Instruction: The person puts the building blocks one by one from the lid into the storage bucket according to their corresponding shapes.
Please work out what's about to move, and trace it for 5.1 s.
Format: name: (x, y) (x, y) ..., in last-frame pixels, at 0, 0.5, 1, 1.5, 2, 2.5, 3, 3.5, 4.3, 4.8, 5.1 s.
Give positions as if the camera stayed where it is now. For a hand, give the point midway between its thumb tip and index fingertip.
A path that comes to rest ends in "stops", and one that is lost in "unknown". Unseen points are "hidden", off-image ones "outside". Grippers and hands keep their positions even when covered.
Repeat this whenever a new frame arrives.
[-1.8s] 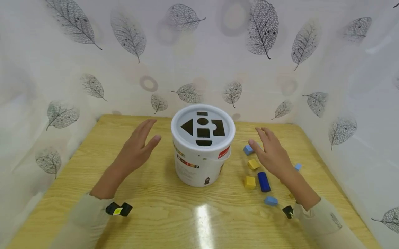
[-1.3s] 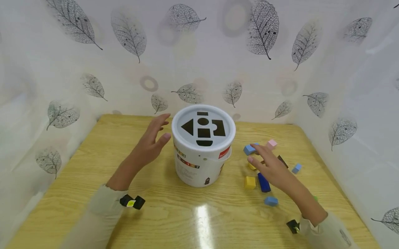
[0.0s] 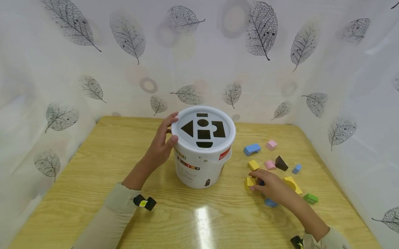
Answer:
yellow cube block: (249, 183) (249, 184) (250, 173) (252, 164) (253, 146) (232, 132) (211, 130) (205, 131) (204, 132) hidden hidden
right hand: (249, 182) (250, 184) (250, 173) (253, 164) (255, 146) (236, 131) (214, 129) (207, 129) (206, 132) (221, 130) (240, 132)

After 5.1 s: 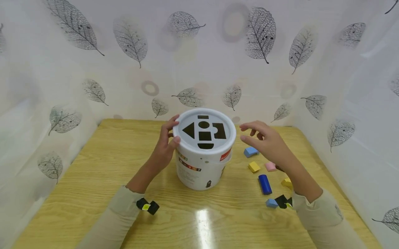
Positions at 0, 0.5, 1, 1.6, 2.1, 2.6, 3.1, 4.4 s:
right hand: (240, 133) (253, 145) (254, 152) (254, 158) (255, 161) (255, 162) (253, 165) (252, 167)

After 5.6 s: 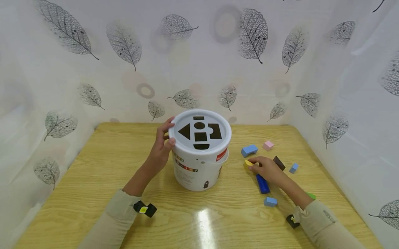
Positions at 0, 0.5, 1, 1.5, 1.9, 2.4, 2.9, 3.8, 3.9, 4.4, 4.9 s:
yellow half-round block: (249, 164) (248, 163) (250, 150) (243, 134) (225, 133) (207, 138) (200, 144) hidden hidden hidden hidden
right hand: (249, 164) (250, 162) (251, 150) (245, 136) (229, 133) (210, 138) (202, 145) (204, 145) (207, 143) (237, 134) (251, 138)

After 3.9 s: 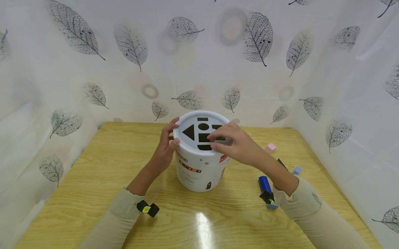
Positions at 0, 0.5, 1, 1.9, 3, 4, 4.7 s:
right hand: (211, 143) (241, 136) (254, 140) (257, 148) (255, 151) (255, 150) (250, 151)

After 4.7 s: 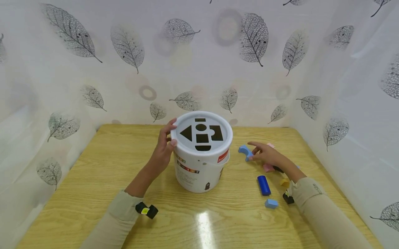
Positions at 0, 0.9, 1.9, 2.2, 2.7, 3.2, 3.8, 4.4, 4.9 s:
light blue arch block: (246, 152) (246, 152) (249, 128) (244, 122) (222, 126) (218, 129) (216, 131) hidden hidden
right hand: (248, 151) (247, 153) (250, 128) (244, 122) (223, 126) (218, 129) (216, 130) (232, 124) (255, 131)

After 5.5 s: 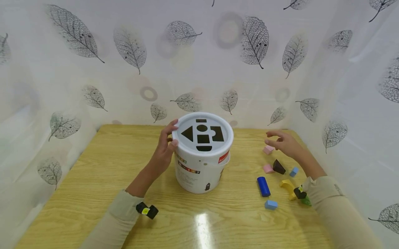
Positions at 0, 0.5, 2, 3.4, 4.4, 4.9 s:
pink cube block: (269, 149) (268, 149) (268, 149) (248, 126) (208, 130) (204, 136)
right hand: (266, 138) (268, 145) (269, 148) (248, 125) (211, 129) (206, 135)

